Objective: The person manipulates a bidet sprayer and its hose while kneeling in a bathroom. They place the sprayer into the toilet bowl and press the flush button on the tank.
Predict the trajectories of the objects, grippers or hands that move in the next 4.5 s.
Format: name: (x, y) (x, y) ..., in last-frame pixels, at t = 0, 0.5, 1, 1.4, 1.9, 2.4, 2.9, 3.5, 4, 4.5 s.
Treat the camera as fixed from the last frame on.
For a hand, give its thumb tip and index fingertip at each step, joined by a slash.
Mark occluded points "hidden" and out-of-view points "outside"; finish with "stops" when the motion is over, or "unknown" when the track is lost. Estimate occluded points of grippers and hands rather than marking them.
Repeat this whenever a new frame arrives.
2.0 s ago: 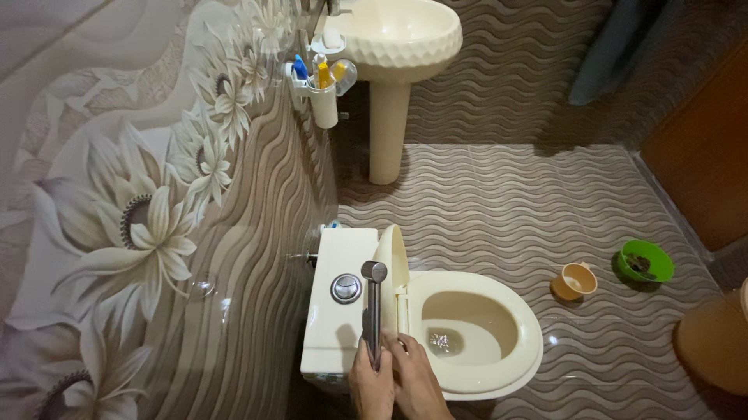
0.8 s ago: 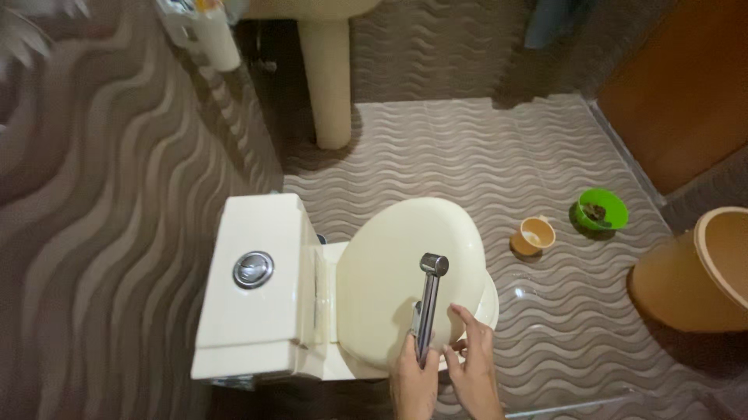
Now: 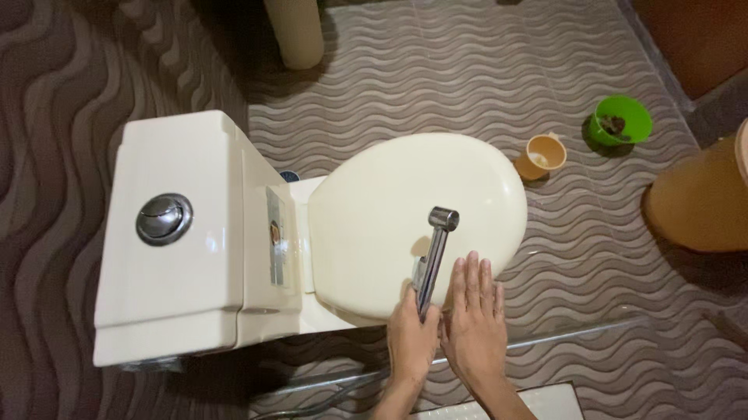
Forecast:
chrome bidet sprayer: (435, 257) (446, 254) (442, 260) (441, 261) (434, 271) (424, 307) (408, 340) (422, 393) outside outside
cream toilet lid: (414, 224) (410, 226) (396, 227) (411, 233) stops
left hand: (433, 306)/(418, 292) (444, 295)/(422, 269) (440, 296)/(420, 270) (441, 295)/(422, 274) (441, 312)/(435, 311) (433, 356)/(435, 385) (402, 409)/(393, 388) outside outside unknown
right hand: (444, 315)/(463, 259) (453, 311)/(460, 267) (440, 299)/(452, 265) (447, 314)/(453, 266) (440, 277)/(410, 281) (436, 315)/(402, 313) (411, 364)/(387, 359) (414, 416)/(384, 412) outside outside

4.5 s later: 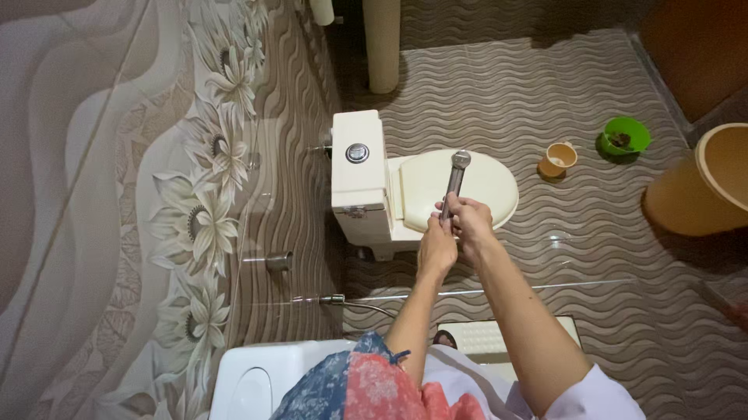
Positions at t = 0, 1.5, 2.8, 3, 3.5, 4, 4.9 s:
chrome bidet sprayer: (455, 183) (457, 203) (494, 221) (484, 227) (455, 242) (430, 246) (433, 240)
left hand: (446, 219)/(441, 221) (450, 237)/(440, 237) (476, 254)/(473, 254) (469, 260)/(465, 259) (448, 278)/(438, 271) (431, 288)/(420, 283) (430, 278)/(418, 272)
right hand: (452, 195)/(444, 203) (457, 211)/(445, 215) (487, 232)/(480, 234) (478, 237)/(471, 240) (453, 251)/(444, 255) (430, 255)/(421, 264) (433, 249)/(423, 251)

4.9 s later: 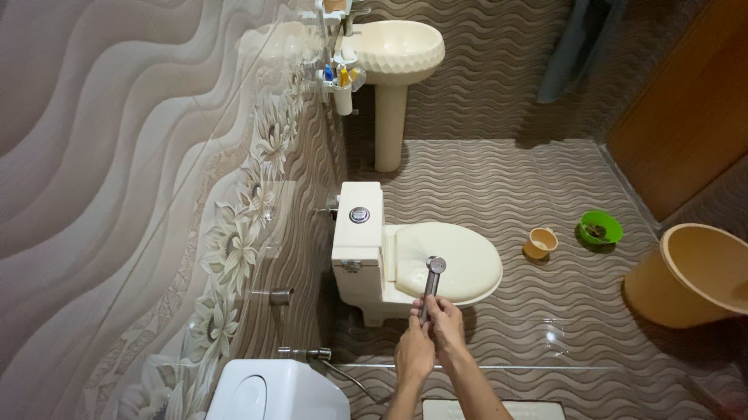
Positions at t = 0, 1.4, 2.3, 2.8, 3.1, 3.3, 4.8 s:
chrome bidet sprayer: (430, 288) (399, 291) (397, 263) (385, 251) (381, 239) (376, 236) (332, 257)
left hand: (426, 320)/(416, 317) (409, 336)/(395, 325) (404, 300)/(397, 300) (395, 286)/(388, 290) (389, 272)/(382, 275) (385, 268)/(377, 271) (353, 265)/(351, 273)
right hand: (430, 296)/(421, 298) (401, 299)/(395, 310) (401, 272)/(392, 278) (388, 259)/(380, 265) (383, 248)/(375, 253) (380, 246)/(373, 252) (336, 270)/(334, 257)

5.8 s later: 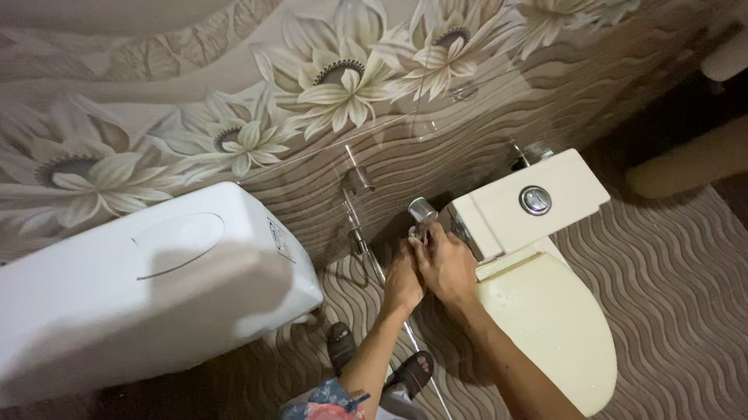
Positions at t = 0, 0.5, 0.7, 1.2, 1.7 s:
chrome bidet sprayer: (422, 218) (394, 208) (380, 200) (368, 190) (363, 182)
left hand: (426, 250)/(416, 247) (406, 234)/(397, 236) (390, 225)/(382, 227) (379, 207)/(368, 211) (365, 194)/(371, 196)
right hand: (414, 241)/(428, 224) (388, 228)/(403, 216) (373, 221)/(390, 210) (359, 203)/(377, 204) (363, 191)/(377, 193)

